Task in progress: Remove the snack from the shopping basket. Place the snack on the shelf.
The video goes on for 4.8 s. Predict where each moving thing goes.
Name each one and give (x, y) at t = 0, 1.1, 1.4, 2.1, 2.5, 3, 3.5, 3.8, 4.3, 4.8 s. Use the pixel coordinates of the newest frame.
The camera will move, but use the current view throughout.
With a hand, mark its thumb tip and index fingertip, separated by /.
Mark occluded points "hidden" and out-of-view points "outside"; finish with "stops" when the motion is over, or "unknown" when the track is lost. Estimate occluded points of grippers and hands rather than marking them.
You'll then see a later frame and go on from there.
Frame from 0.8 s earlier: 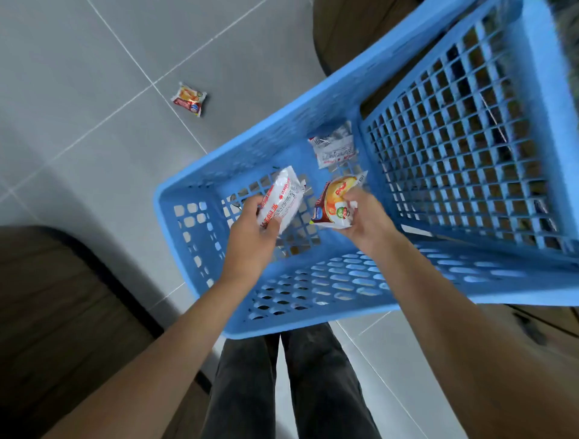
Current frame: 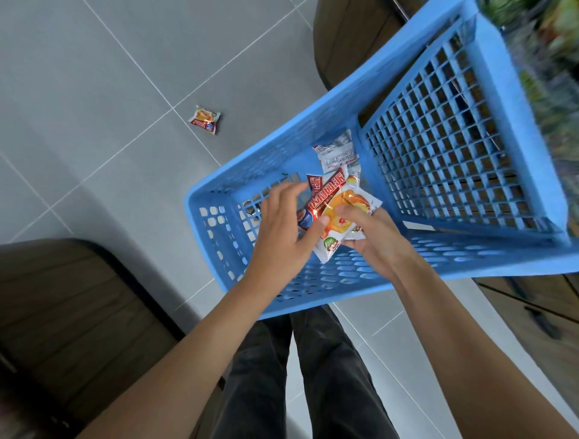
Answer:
red and white cake snack packet: (337, 211) (401, 187) (397, 178) (406, 215) outside outside outside outside outside outside
red and white cake snack packet: (342, 186) (428, 178) (427, 168) (446, 209) outside outside outside outside hidden hidden
red and white cake snack packet: (336, 152) (336, 152) (343, 146) (318, 208) (373, 343) outside outside outside outside outside
left hand: (327, 214)/(311, 187) (328, 168)/(320, 158) (336, 177)/(349, 146) (305, 201)/(317, 203) (362, 338)/(373, 324) outside outside outside outside outside
right hand: (332, 209)/(329, 199) (401, 171)/(403, 184) (399, 162)/(400, 176) (408, 201)/(404, 201) outside/(558, 399) outside outside outside outside outside

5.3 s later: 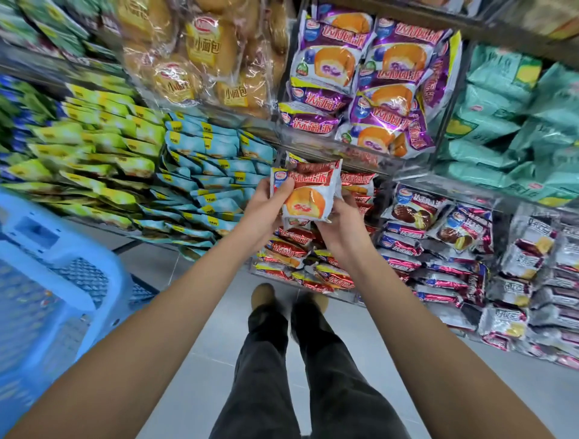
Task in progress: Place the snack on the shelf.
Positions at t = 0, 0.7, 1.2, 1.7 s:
red and white cake snack packet: (326, 203) (303, 181) (305, 171) (305, 171)
red and white cake snack packet: (307, 194) (301, 209) (296, 194) (298, 192)
left hand: (292, 178)/(290, 179) (297, 197)/(278, 161) (290, 181)/(274, 162) (283, 182)/(276, 169)
right hand: (320, 198)/(321, 185) (328, 197)/(326, 177) (306, 196)/(315, 206) (306, 198)/(314, 197)

